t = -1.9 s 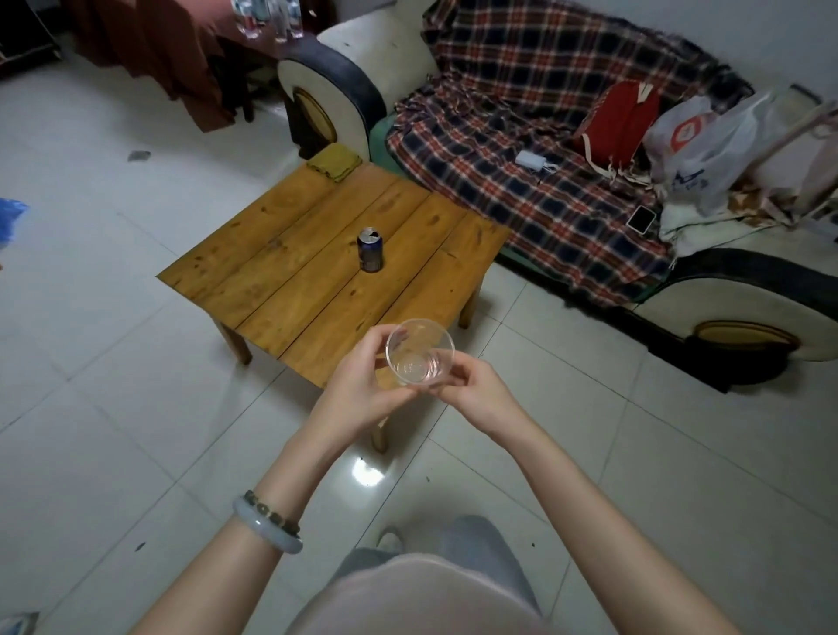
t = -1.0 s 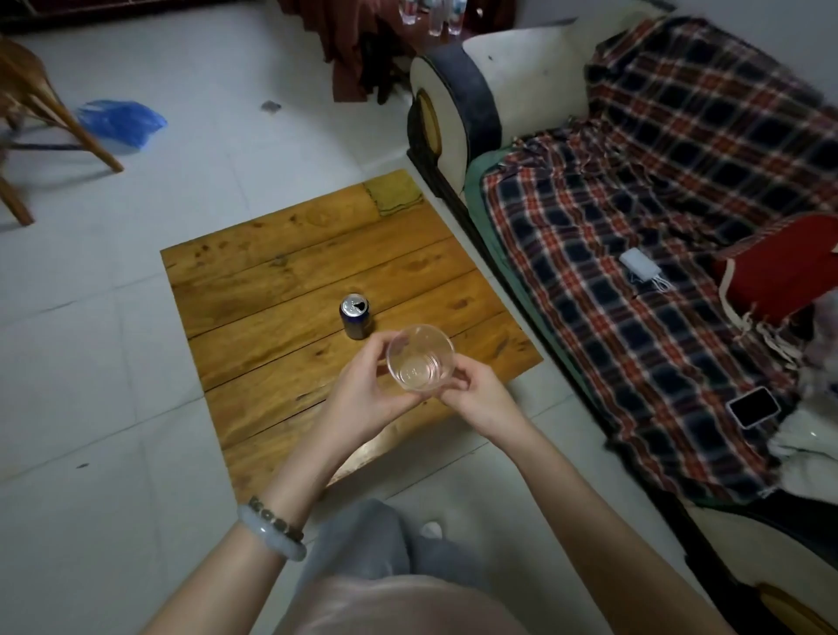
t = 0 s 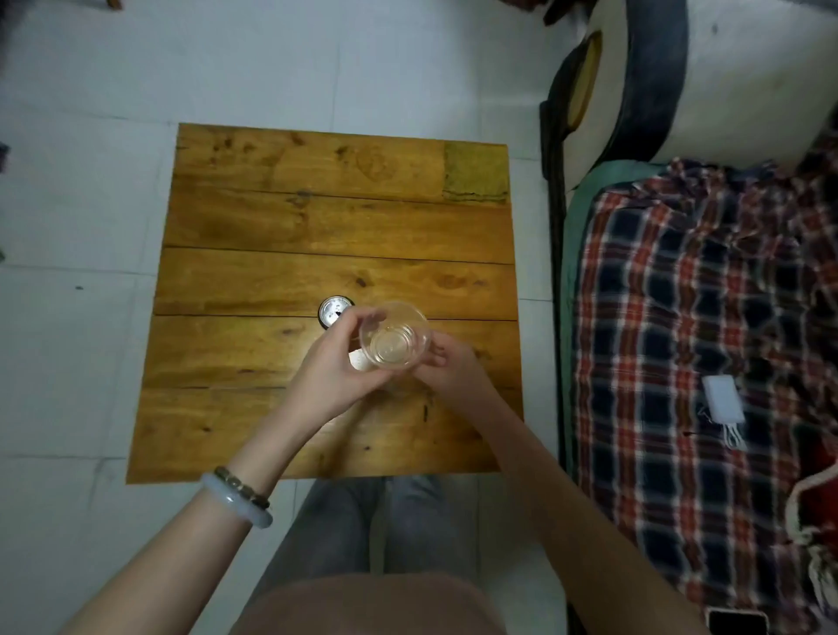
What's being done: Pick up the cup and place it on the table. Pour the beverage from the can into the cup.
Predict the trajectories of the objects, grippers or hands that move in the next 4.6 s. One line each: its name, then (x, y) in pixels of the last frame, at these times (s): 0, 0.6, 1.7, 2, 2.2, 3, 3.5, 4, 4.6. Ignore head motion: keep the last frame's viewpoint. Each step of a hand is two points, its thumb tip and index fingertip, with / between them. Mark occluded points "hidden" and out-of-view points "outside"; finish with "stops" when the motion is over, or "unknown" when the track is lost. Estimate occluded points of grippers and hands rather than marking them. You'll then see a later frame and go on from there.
clear plastic cup: (394, 336) (331, 359) (310, 322) (319, 314) stops
blue Pepsi can: (337, 314) (337, 314) (367, 308) (376, 309) (377, 309) (375, 307) (374, 303) (366, 298) (361, 294)
left hand: (409, 370)/(389, 311) (355, 380)/(317, 341) (326, 339)/(298, 310) (337, 333)/(314, 303) (335, 337)/(310, 297) (335, 336)/(307, 303) (340, 335)/(310, 307) (337, 328)/(312, 307) (337, 326)/(313, 305)
right hand: (414, 370)/(412, 362) (384, 350)/(381, 326) (357, 330)/(369, 292) (362, 329)/(379, 292) (363, 337)/(383, 289) (361, 335)/(377, 289) (360, 328)/(372, 290) (366, 322)/(358, 279) (365, 313)/(356, 272)

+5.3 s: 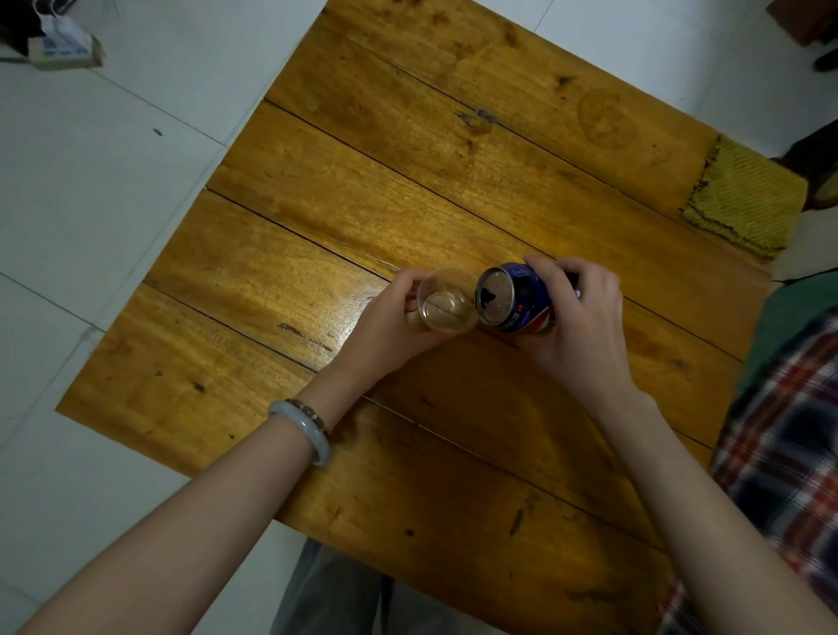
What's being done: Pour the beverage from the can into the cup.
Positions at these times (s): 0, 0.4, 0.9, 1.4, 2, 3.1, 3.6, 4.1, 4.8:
right hand: (514, 326)/(532, 259) (518, 329)/(534, 257) (523, 328)/(539, 255) (528, 328)/(542, 254) (531, 328)/(544, 253) (533, 325)/(544, 252) stops

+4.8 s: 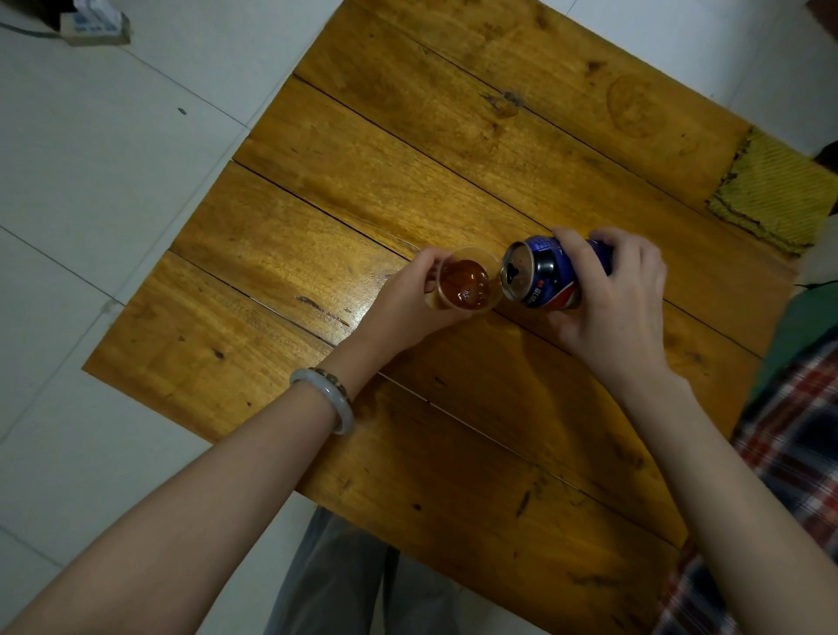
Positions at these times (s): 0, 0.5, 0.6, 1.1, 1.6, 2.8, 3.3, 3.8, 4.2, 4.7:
blue Pepsi can: (554, 271) (556, 272) (555, 272) (555, 271) (553, 271) (551, 270) (550, 270) (552, 272) (575, 302) (567, 323)
right hand: (557, 305)/(567, 229) (558, 307)/(568, 230) (559, 306)/(569, 229) (559, 306)/(567, 227) (555, 307)/(564, 228) (555, 305)/(564, 226) (556, 302)/(562, 225) (538, 308)/(568, 233) (527, 324)/(591, 272) (521, 340)/(586, 300)

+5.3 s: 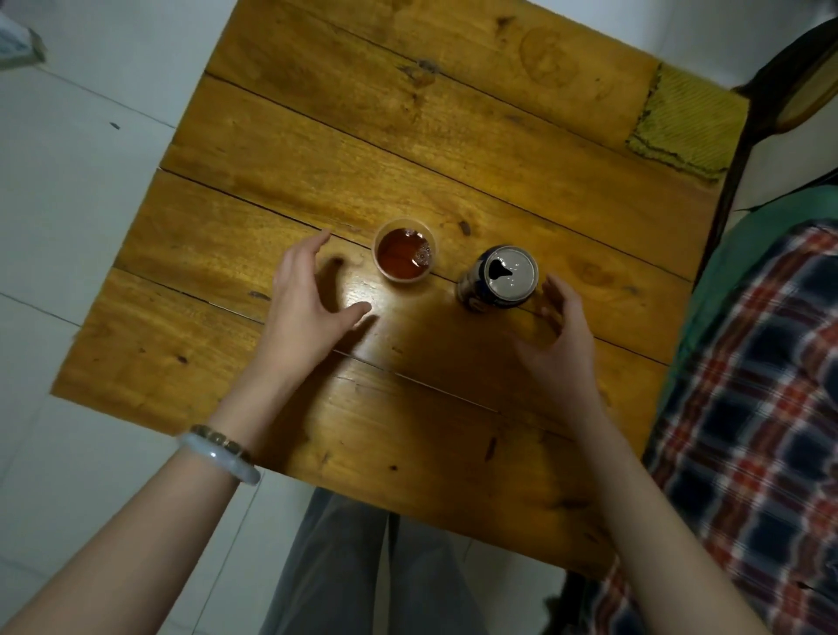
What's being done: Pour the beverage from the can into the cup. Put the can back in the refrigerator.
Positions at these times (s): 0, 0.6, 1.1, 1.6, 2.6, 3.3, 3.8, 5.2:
blue Pepsi can: (498, 279) (498, 279) (497, 280) (412, 294) hidden hidden hidden hidden
left hand: (370, 307)/(327, 235) (515, 321)/(471, 256) (519, 319)/(484, 255) (454, 379)/(377, 239) unknown
right hand: (501, 331)/(548, 274) (523, 317)/(535, 270) (544, 322)/(525, 266) (491, 305)/(453, 293) unknown

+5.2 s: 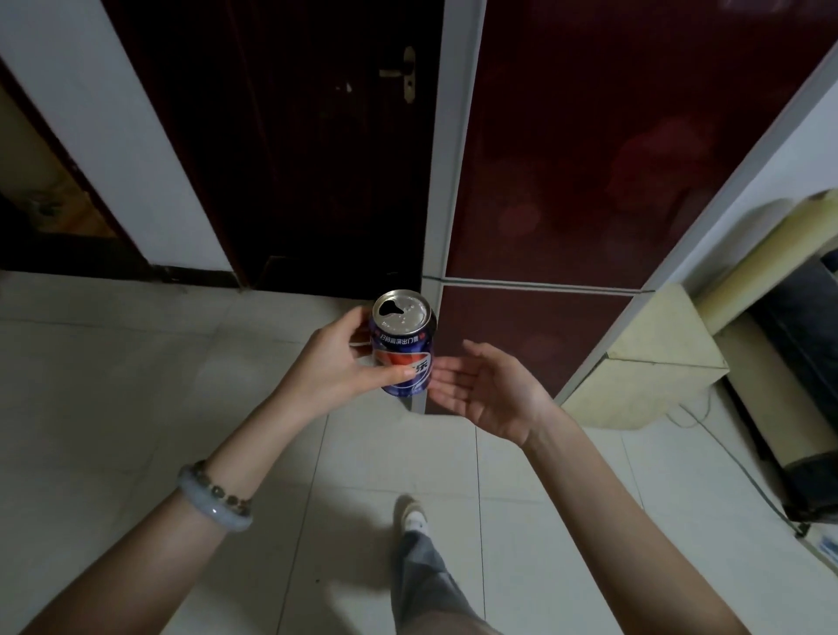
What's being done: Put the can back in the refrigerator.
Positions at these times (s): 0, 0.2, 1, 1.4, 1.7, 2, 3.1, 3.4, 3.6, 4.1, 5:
blue Pepsi can: (402, 343) (405, 278) (394, 136) (375, 128) (371, 124) (366, 127) (495, 228) (565, 289) (631, 320) (793, 357) outside
maroon upper refrigerator door: (609, 137) (609, 137) (609, 137) (595, 10) (599, 18) (605, 20) (685, 130) (822, 180) outside outside outside
left hand: (416, 376)/(397, 314) (414, 308)/(399, 258) (407, 151)/(388, 120) (386, 141)/(371, 114) (384, 137)/(370, 113) (379, 140)/(367, 114) (495, 264)/(502, 202) (563, 328)/(573, 266) (628, 362)/(643, 296) (778, 396)/(815, 334) outside
right hand: (458, 347)/(427, 366) (457, 286)/(429, 304) (434, 159)/(425, 133) (433, 114)/(434, 120) (443, 130)/(443, 130) (458, 142)/(457, 144) (595, 290)/(587, 289) (714, 376)/(700, 342) (781, 450)/(807, 371) outside outside

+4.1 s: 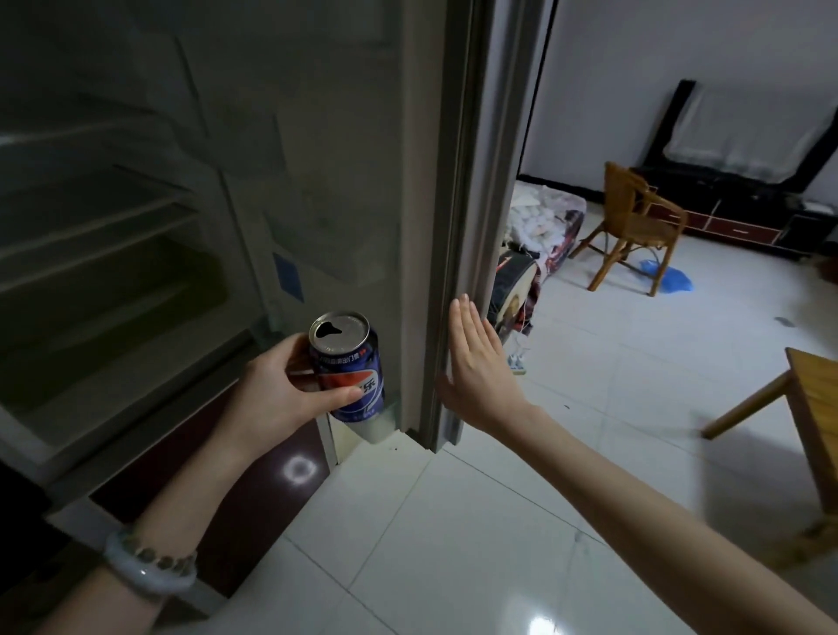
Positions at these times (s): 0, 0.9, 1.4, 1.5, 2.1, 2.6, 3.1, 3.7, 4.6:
blue Pepsi can: (347, 367) (423, 238) (442, 209) (440, 206) (430, 186) (418, 189) (436, 175) (434, 97) (421, 135)
maroon upper refrigerator door: (373, 196) (379, 139) (375, 133) (376, 131) (371, 128) (369, 128) (384, 99) stops
left hand: (361, 398)/(345, 342) (434, 262)/(416, 235) (453, 230)/(430, 206) (448, 227)/(429, 202) (444, 204)/(418, 187) (428, 207)/(408, 187) (444, 191)/(424, 170) (442, 114)/(420, 98) (430, 137)/(403, 126)
right hand: (441, 365)/(456, 297) (485, 274)/(512, 227) (491, 248)/(508, 204) (489, 244)/(505, 202) (479, 226)/(491, 191) (478, 211)/(489, 182) (450, 198)/(440, 179) (436, 126)/(428, 99) (426, 162)/(416, 144)

